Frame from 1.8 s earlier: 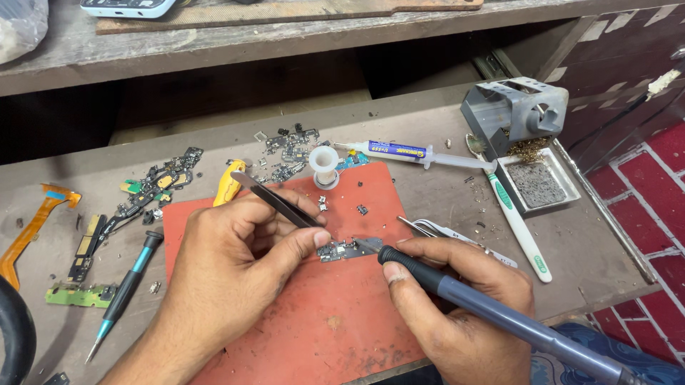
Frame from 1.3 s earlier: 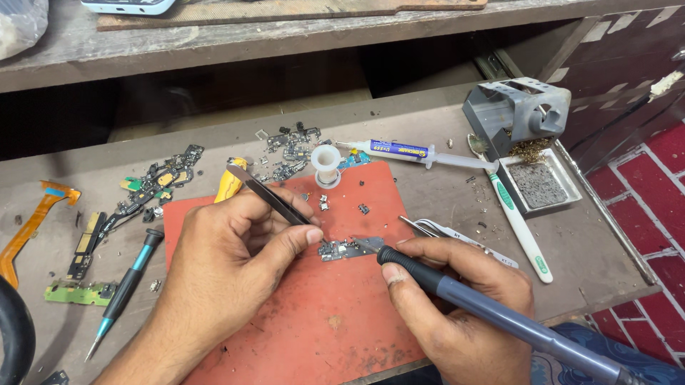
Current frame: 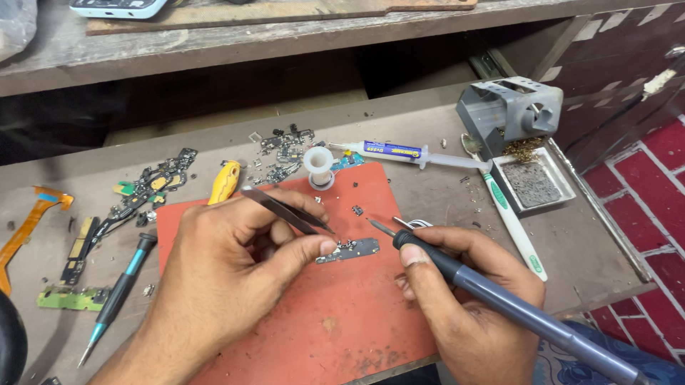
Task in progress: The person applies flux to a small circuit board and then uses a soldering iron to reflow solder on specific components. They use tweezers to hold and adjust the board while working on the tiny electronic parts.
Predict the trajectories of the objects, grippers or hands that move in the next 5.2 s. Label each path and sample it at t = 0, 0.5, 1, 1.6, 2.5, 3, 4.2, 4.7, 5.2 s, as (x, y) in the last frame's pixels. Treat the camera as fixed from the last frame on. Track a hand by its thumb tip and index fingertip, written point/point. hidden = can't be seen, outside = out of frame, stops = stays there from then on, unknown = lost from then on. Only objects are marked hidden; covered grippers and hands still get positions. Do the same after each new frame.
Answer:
black metal tweezers: (287, 213) (313, 227) (319, 224) (312, 238) (311, 186) (312, 187) (313, 202) (313, 197) (320, 196)
small dark circuit board: (348, 250) (354, 250) (356, 251) (354, 251) (349, 235) stops
left hand: (324, 242)/(315, 227) (337, 257)/(309, 265) (339, 261)/(334, 243) (337, 267)/(334, 243) (343, 221)/(322, 212) (352, 214)/(316, 226) (336, 236)/(321, 227) (347, 234)/(338, 230) (352, 228)/(331, 235)

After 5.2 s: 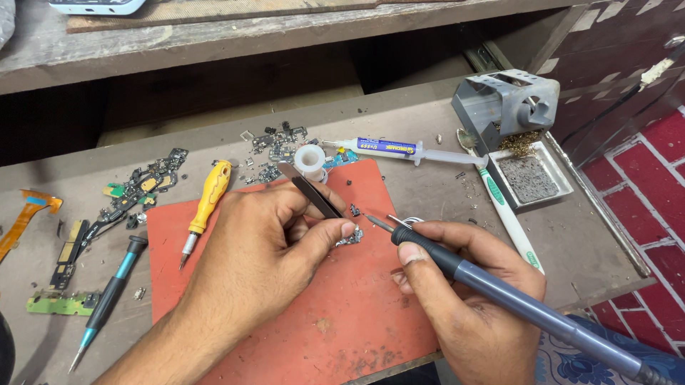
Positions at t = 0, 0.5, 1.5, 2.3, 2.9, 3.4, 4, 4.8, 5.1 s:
right hand: (408, 251)/(413, 231) (405, 264)/(407, 242) stops

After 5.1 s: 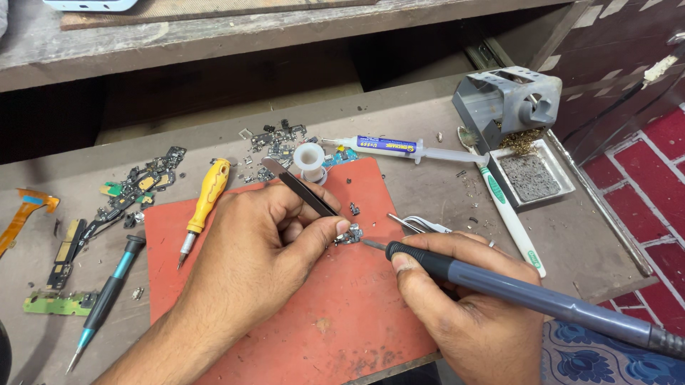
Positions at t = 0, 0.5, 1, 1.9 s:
blue-grey soldering iron: (516, 292) (516, 292) (518, 290) (520, 269)
right hand: (403, 262)/(405, 242) (404, 260)/(406, 241) (404, 257)/(406, 241) (404, 246)/(405, 246)

